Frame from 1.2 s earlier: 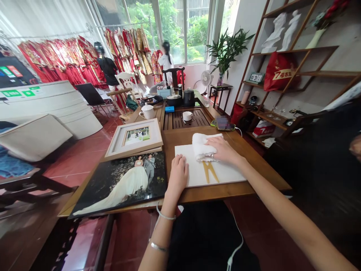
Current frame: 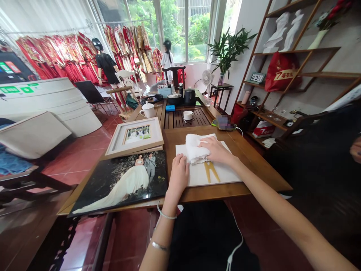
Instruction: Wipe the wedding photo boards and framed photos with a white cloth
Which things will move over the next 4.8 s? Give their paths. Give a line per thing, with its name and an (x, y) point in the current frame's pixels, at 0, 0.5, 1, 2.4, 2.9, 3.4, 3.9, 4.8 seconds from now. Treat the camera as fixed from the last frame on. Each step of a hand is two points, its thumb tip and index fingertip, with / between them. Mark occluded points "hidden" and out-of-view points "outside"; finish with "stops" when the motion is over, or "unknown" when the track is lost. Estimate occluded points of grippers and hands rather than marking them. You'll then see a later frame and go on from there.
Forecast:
white cloth: (199, 148) (203, 174) (197, 150) (197, 173) (209, 178) (219, 152) (221, 158) (220, 153)
left hand: (187, 163)/(188, 159) (185, 164)/(188, 158) (183, 163)/(188, 159) (183, 157)/(181, 149) (188, 162)/(189, 158) (188, 164)/(189, 158) (188, 164)/(189, 159) (187, 164)/(187, 158)
right hand: (205, 155)/(198, 149) (218, 182)/(203, 174) (204, 159)/(190, 148) (208, 182)/(185, 170) (225, 186)/(203, 175) (229, 160)/(214, 149) (234, 168)/(217, 156) (228, 161)/(215, 151)

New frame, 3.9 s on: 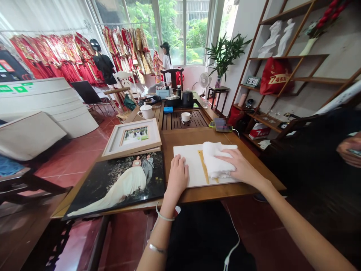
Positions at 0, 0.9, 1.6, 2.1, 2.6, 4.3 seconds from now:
white cloth: (219, 160) (217, 154) (226, 165) (239, 169) (255, 175) (255, 175)
white wedding portrait board: (206, 164) (207, 164) (204, 163) (189, 160) (211, 142) (124, 182)
left hand: (186, 165)/(187, 160) (185, 165)/(185, 159) (187, 159)/(181, 154) (168, 146)/(162, 143) (198, 149)/(186, 133) unknown
right hand: (231, 169)/(214, 158) (226, 163)/(213, 152) (233, 173)/(223, 162) (229, 193)/(224, 162) (211, 169)/(211, 162) (155, 198)/(165, 192)

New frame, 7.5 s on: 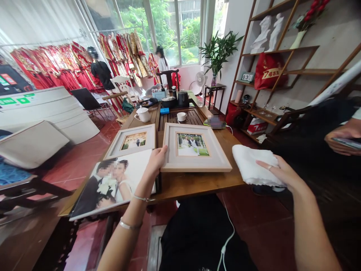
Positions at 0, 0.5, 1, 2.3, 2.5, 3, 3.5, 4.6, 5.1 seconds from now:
white cloth: (257, 166) (257, 147) (218, 154) (206, 141) (214, 133) (211, 128) (195, 164) (202, 148) (213, 146)
light wooden frame with green garden photo: (193, 146) (201, 155) (199, 154) stops
left hand: (169, 144)/(169, 154) (176, 157)/(179, 166) (178, 163)/(173, 156) (177, 166)/(175, 153) (177, 167)/(175, 154) (176, 164)/(171, 153) (177, 166)/(174, 153) (179, 166)/(177, 150) (178, 163)/(179, 151)
right hand: (257, 159)/(265, 153) (269, 143)/(268, 137) (229, 152)/(228, 142) (213, 148)/(207, 141) (217, 140)/(215, 134) (216, 138)/(214, 130) (211, 168)/(199, 165) (217, 156)/(200, 152) (225, 154)/(213, 147)

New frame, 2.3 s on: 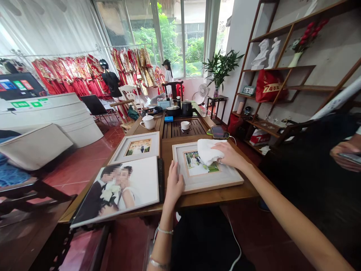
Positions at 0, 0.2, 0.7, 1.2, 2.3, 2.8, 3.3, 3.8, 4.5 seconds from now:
white cloth: (211, 151) (219, 143) (217, 138) (201, 174) (207, 158) (218, 156) (210, 145) (232, 175) (204, 144)
right hand: (217, 158)/(211, 151) (222, 150)/(220, 144) (221, 148)/(218, 140) (215, 178)/(203, 175) (221, 166)/(204, 161) (230, 165)/(218, 156) (218, 152)/(210, 146) (252, 185)/(230, 175) (213, 150)/(202, 144)

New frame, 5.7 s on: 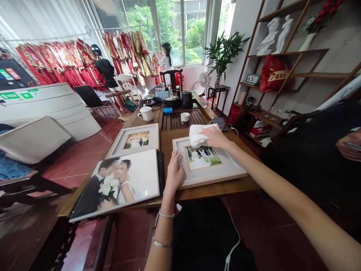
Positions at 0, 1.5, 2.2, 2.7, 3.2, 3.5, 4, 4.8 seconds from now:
white cloth: (202, 135) (184, 140) (192, 160) (225, 164) (218, 141) (217, 147) (226, 157) (224, 157)
left hand: (180, 165)/(182, 153) (180, 163)/(182, 152) (176, 150)/(177, 150) (184, 162)/(183, 153) (183, 163)/(184, 156) (183, 162)/(184, 155) (183, 162)/(185, 155) (180, 165)/(185, 155)
right hand: (208, 141)/(198, 135) (188, 151)/(177, 139) (201, 164)/(185, 163) (238, 169)/(217, 166) (220, 149)/(212, 139) (225, 156)/(213, 147) (235, 166)/(222, 157) (237, 161)/(221, 156)

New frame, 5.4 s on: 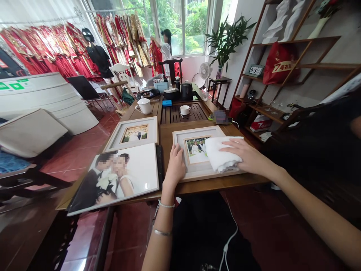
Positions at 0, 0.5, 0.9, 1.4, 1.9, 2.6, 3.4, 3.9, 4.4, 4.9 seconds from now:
white cloth: (223, 153) (209, 130) (218, 156) (216, 151) (198, 140) (212, 157) (202, 160) (206, 153) (187, 140) hidden
left hand: (180, 159)/(185, 149) (179, 159)/(185, 150) (179, 159)/(184, 150) (179, 159)/(185, 150) (179, 160)/(185, 150) (180, 160)/(186, 149) (180, 158)/(186, 150) (180, 158)/(185, 150) (175, 152)/(182, 150) (182, 146)/(185, 150)
right hand: (236, 160)/(219, 152) (216, 135)/(206, 129) (233, 161)/(214, 155) (228, 157)/(212, 150) (206, 144)/(195, 142) (228, 161)/(209, 157) (216, 160)/(199, 163) (220, 156)/(202, 152) (195, 142)/(181, 141) unknown

